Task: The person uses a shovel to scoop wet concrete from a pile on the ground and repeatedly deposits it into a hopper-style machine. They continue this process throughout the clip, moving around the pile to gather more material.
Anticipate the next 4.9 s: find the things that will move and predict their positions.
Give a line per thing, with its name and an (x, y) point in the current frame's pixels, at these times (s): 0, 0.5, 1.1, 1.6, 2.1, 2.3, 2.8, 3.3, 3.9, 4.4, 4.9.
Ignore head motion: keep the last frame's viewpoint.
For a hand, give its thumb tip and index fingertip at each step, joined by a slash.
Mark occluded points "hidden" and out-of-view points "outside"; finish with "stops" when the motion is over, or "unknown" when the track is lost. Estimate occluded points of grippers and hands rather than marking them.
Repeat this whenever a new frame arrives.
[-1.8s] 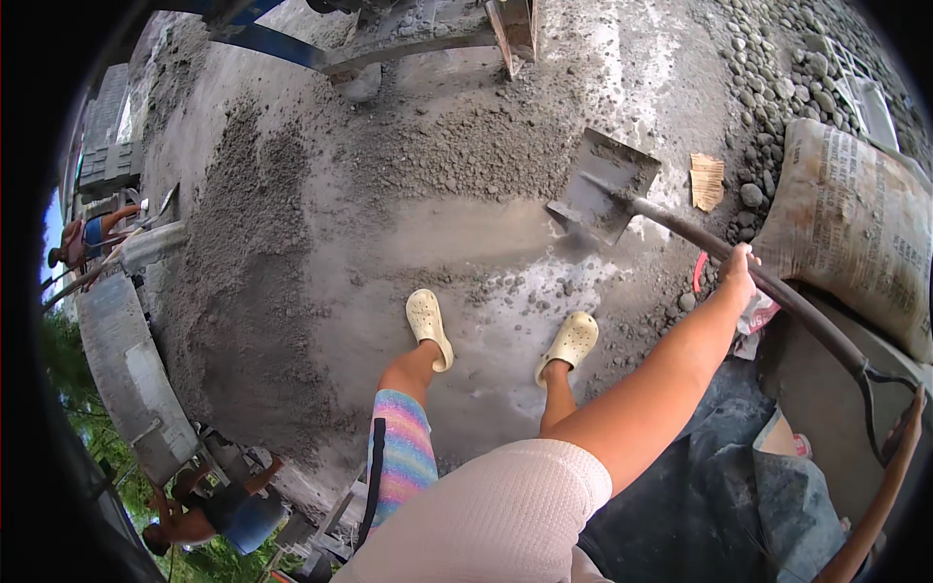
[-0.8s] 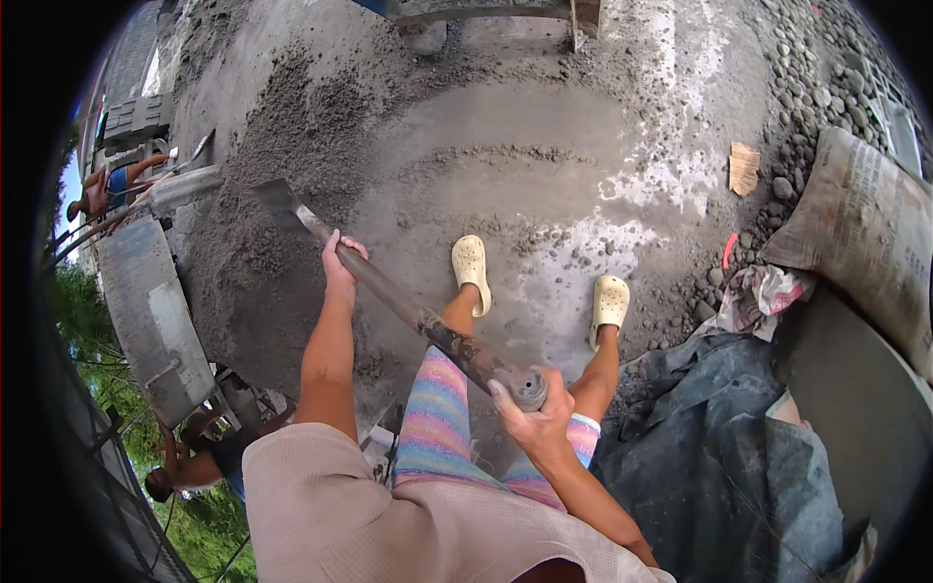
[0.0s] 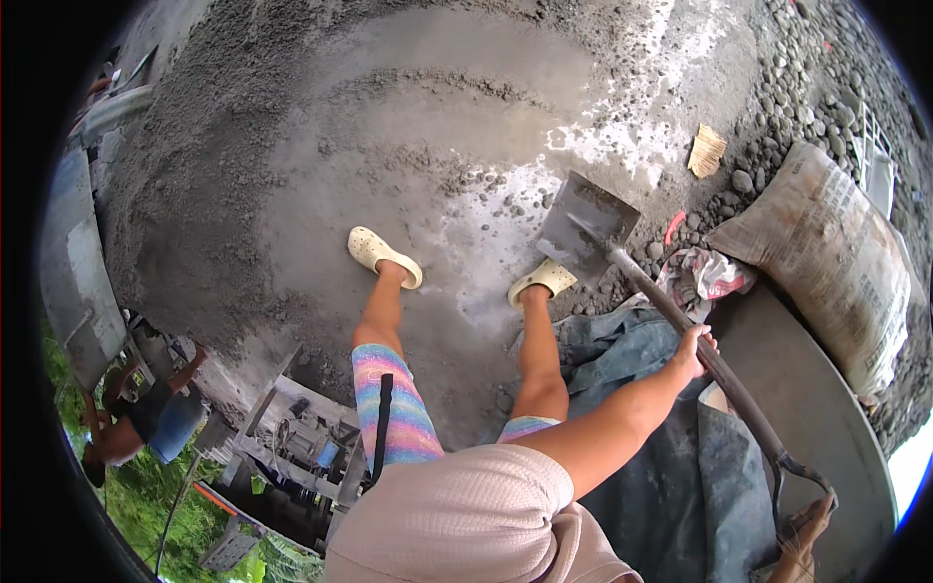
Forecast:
metal shovel with D-handle: (671, 310) (372, 209) (305, 266) (342, 254) (199, 286) (210, 277) (236, 273) (249, 275) (249, 288) (224, 286) (188, 256)
left hand: (706, 325)/(702, 330) (390, 186)/(388, 196) (361, 243)/(364, 249) (402, 234)/(407, 240) (277, 309)/(294, 304) (304, 359)/(313, 357) (349, 423)/(355, 419) (333, 423)/(337, 423) (263, 392)/(267, 389) (300, 423)/(306, 423) (205, 333)/(210, 331)
right hand: (830, 491)/(817, 494) (544, 354)/(553, 342) (471, 474)/(483, 464) (480, 405)/(490, 391) (257, 300)/(272, 314) (275, 284)/(292, 302) (332, 289)/(345, 298) (328, 283)/(344, 286) (326, 289)/(342, 292) (294, 294)/(311, 316) (240, 248)/(249, 273)

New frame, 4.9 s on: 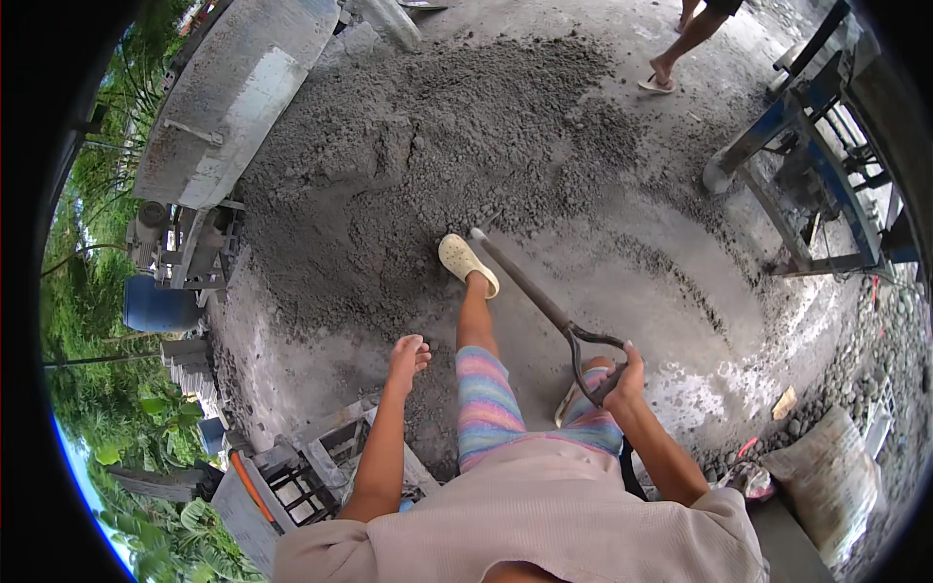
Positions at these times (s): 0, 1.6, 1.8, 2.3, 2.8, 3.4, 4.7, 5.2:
metal shovel with D-handle: (520, 278) (626, 276) (759, 166) hidden hidden (700, 277) (584, 252) hidden
left hand: (421, 341)/(423, 341) (617, 283)/(612, 288) (722, 149)/(716, 158) unknown
right hand: (633, 345)/(624, 367) (697, 556)/(671, 557) (777, 510)/(755, 513) (788, 513)/(774, 509) (832, 407)/(819, 411) (774, 520)/(758, 519) (671, 531)/(650, 523) (799, 525)/(778, 529)

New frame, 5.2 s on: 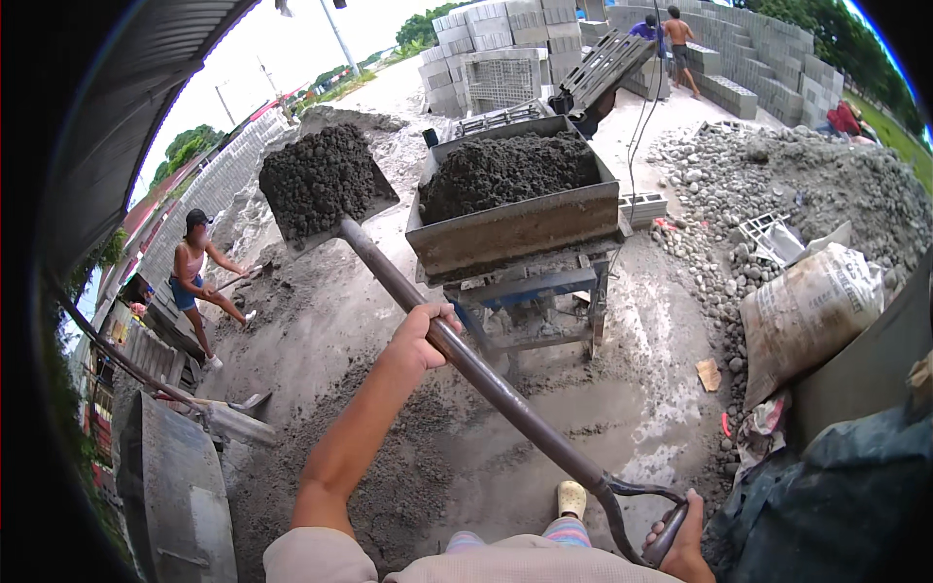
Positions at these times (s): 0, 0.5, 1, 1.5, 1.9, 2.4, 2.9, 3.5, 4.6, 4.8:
metal shovel with D-handle: (434, 329) (474, 285) (405, 343) (535, 485) (379, 535) (345, 558) (401, 568) (402, 399) (377, 320) (376, 428)
left hand: (450, 307)/(444, 312) (494, 283)/(489, 283) (415, 326)/(415, 335) (542, 474)/(545, 477) (384, 527)/(388, 531) (353, 552)/(354, 556) (438, 566)/(439, 570) (418, 385)/(414, 391) (377, 303)/(381, 312) (392, 415)/(392, 424)
right hand: (694, 493)/(672, 520) (605, 509)/(593, 525) (649, 452)/(634, 475) (724, 450)/(720, 471) (487, 481)/(490, 497) (448, 532)/(448, 545) outside (653, 513)/(637, 531) (636, 443)/(618, 465) (638, 465)/(621, 488)

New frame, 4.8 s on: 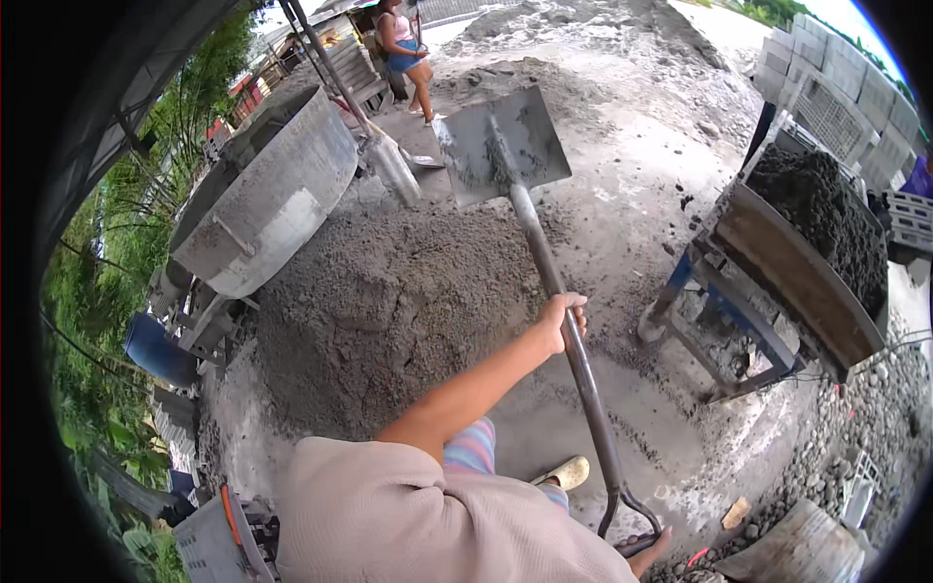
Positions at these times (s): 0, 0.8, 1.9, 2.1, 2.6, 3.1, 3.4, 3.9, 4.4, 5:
metal shovel with D-handle: (560, 299) (455, 353) (450, 486) (471, 507) (640, 551) (894, 443) (899, 453) (632, 468) (497, 468) (427, 365)
left hand: (589, 305)/(580, 312) (465, 351)/(463, 356) (463, 491)/(458, 490) (474, 518)/(469, 517) (622, 572)/(620, 568) (906, 431)/(896, 434) (916, 406)/(904, 413) (639, 485)/(627, 492) (517, 476)/(510, 482) (432, 369)/(429, 374)
right hand: (673, 538)/(646, 538) (611, 423)/(597, 439) outside outside outside outside outside outside outside (522, 443)/(518, 455)

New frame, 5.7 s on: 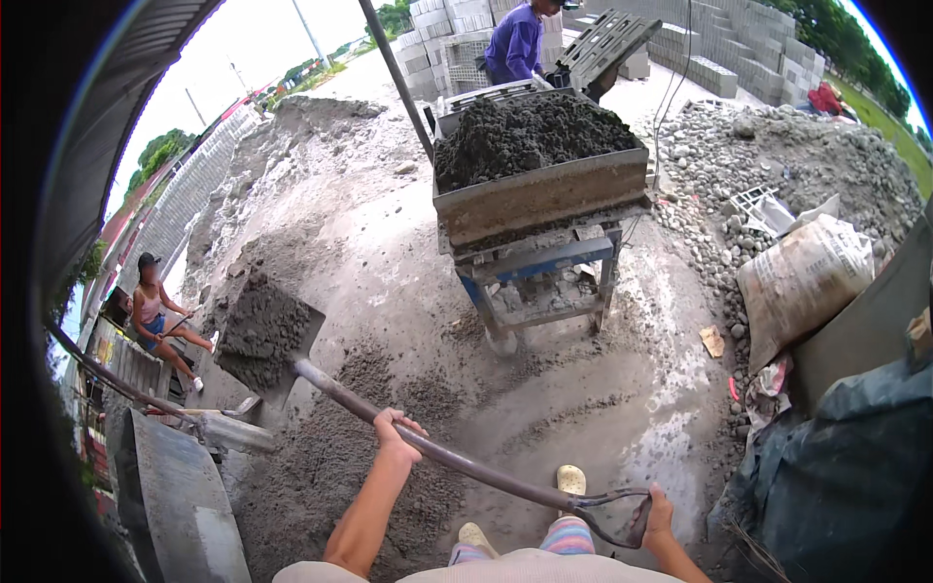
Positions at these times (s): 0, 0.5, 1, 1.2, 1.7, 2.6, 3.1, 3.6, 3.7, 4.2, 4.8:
metal shovel with D-handle: (397, 429) (479, 247) (405, 229) (321, 321) (488, 521) outside (443, 457) (519, 244) (524, 240) (462, 210) (437, 580)
left hand: (401, 414)/(400, 422) (494, 247)/(486, 247) (426, 213)/(421, 219) (321, 289)/(326, 296) (499, 507)/(501, 514) (455, 575)/(457, 579) (457, 443)/(453, 450) (536, 243)/(529, 246) (542, 234)/(533, 238) (474, 195)/(463, 206) (436, 544)/(446, 542)
right hand: (655, 486)/(646, 503) (623, 479)/(611, 492) (604, 443)/(594, 464) (607, 418)/(598, 445) (697, 482)/(694, 502) (613, 554)/(615, 562) (690, 535)/(675, 550) (664, 489)/(648, 510) (655, 483)/(642, 503) (627, 449)/(616, 471) outside

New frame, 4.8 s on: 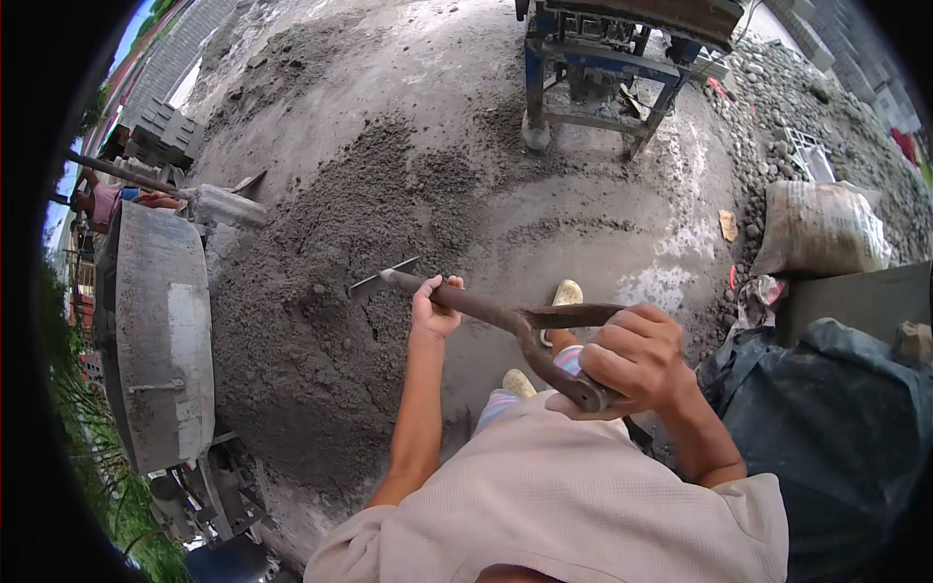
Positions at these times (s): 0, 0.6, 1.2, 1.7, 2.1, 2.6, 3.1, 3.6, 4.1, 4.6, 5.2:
metal shovel with D-handle: (445, 294) (421, 413) (488, 412) (570, 400) (513, 402) (465, 408) (427, 385) (467, 375) (559, 355) (419, 349) (371, 251)
left hand: (439, 278)/(450, 279) (420, 389)/(435, 386) (479, 383)/(493, 377) (574, 380)/(582, 386) (523, 379)/(528, 386) (473, 396)/(477, 400) (436, 375)/(439, 380) (481, 367)/(482, 370) (548, 342)/(556, 351) (406, 369)/(417, 369) (385, 330)/(393, 326)
right hand: (565, 389)/(602, 367) (448, 488)/(441, 481) (578, 439)/(586, 414) (703, 354)/(705, 368) (606, 343)/(615, 353) (553, 335)/(565, 349) (601, 366)/(602, 383) (658, 375)/(652, 396) (749, 314)/(746, 321) (489, 257)/(503, 241) (341, 134)/(353, 132)

